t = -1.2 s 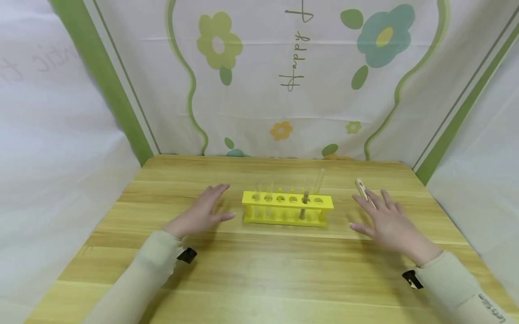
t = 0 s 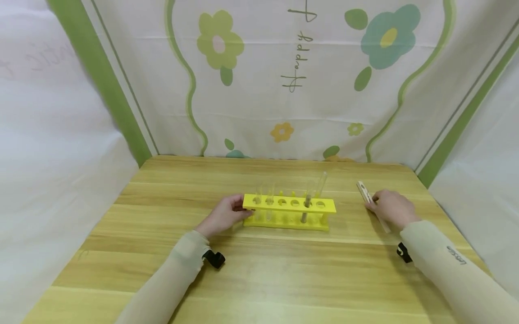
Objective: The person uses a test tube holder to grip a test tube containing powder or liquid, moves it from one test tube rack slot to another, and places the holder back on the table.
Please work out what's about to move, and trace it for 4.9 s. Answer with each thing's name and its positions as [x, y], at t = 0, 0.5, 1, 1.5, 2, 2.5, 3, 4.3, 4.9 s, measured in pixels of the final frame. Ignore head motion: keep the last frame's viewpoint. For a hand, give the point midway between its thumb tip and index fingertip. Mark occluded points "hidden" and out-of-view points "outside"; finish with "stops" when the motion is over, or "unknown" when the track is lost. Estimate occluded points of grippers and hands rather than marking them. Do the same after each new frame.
wooden test tube holder: [371, 203] [368, 199] [384, 179] [377, 162] [349, 178] [336, 183] [334, 185] [326, 203] [327, 204]
right hand: [371, 206] [373, 207] [389, 186] [383, 172] [359, 182] [347, 187] [344, 188] [336, 208] [335, 208]

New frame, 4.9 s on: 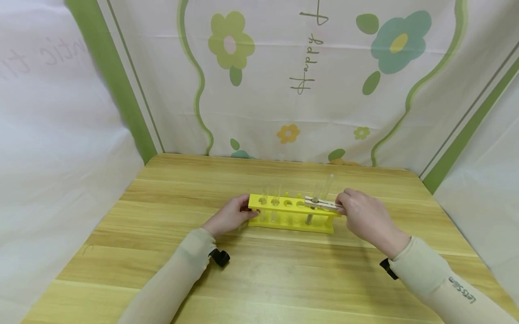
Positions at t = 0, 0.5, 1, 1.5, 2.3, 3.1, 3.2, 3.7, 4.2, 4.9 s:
wooden test tube holder: [333, 206] [338, 197] [348, 182] [359, 174] [358, 185] [350, 195] [350, 196] [346, 201] [344, 206] [345, 206]
glass test tube with gray powder: [315, 200] [318, 194] [326, 179] [337, 173] [338, 182] [331, 191] [331, 192] [328, 197] [326, 200] [326, 201]
right hand: [341, 211] [346, 203] [359, 187] [371, 181] [370, 191] [362, 202] [360, 203] [357, 208] stops

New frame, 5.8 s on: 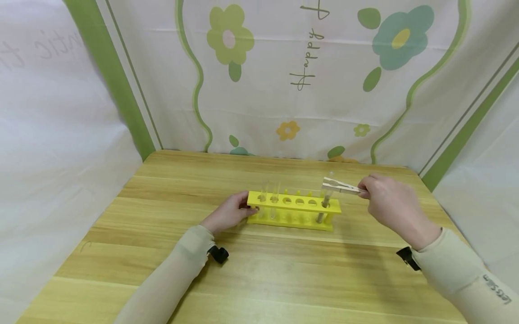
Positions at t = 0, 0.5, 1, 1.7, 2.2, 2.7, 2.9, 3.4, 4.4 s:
wooden test tube holder: [353, 188] [364, 174] [389, 171] [402, 195] [401, 205] [394, 205] [392, 204] [391, 203] hidden
right hand: [364, 194] [377, 180] [393, 181] [409, 204] [409, 215] [404, 215] stops

